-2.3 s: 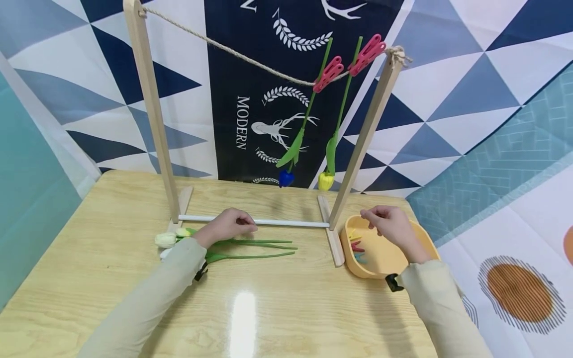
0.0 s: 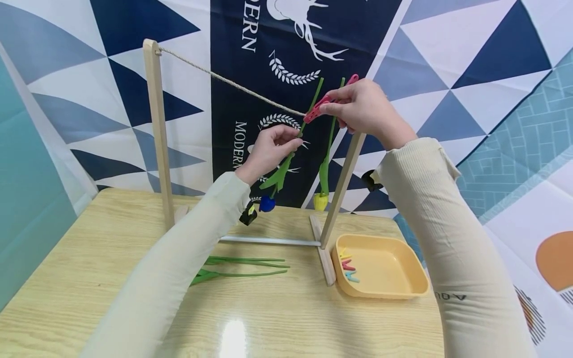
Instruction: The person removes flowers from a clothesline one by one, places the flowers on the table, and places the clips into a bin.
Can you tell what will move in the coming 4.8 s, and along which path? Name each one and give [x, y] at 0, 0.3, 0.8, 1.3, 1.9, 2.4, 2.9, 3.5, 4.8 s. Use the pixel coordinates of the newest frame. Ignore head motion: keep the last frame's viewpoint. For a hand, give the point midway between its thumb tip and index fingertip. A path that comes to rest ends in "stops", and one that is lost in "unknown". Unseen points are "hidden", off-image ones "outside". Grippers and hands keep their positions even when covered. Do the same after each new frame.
blue tulip: [288, 159] [287, 162] [274, 166] [261, 177] [242, 197] [221, 222] [213, 237] [212, 254] [200, 250]
red clothespin: [316, 109] [317, 111] [321, 104] [334, 115] [340, 168] [352, 210] [355, 234] [354, 251] [346, 257]
left hand: [310, 138] [310, 139] [298, 145] [287, 158] [273, 181] [262, 209] [256, 233] [256, 254] [257, 262]
right hand: [330, 107] [331, 107] [338, 100] [350, 114] [355, 166] [367, 209] [370, 236] [368, 251] [358, 257]

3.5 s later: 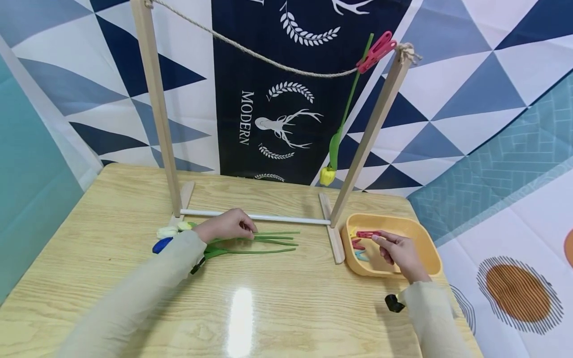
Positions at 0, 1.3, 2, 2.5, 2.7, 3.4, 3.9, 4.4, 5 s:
blue tulip: [218, 240] [204, 239] [232, 259] stops
left hand: [265, 236] [266, 244] [265, 240] [276, 213] [286, 199] [335, 122] [362, 94] [368, 90] [366, 88]
right hand: [382, 235] [371, 241] [377, 233] [393, 195] [403, 168] [425, 49] [404, 34] [397, 44] [400, 46]

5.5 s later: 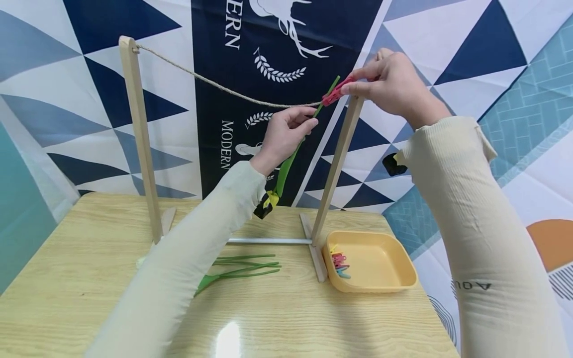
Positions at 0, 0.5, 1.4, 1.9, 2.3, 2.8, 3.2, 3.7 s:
yellow tulip: [292, 156] [284, 158] [255, 180] [232, 212] [219, 239] [216, 264] [213, 276] [212, 287]
red clothespin: [337, 92] [340, 91] [355, 114] [362, 155] [357, 195] [352, 228] [346, 238] [338, 244]
left hand: [327, 116] [324, 115] [299, 150] [282, 193] [270, 227] [266, 258] [266, 275] [264, 287]
right hand: [354, 84] [360, 81] [374, 111] [379, 154] [372, 192] [367, 226] [359, 237] [350, 240]

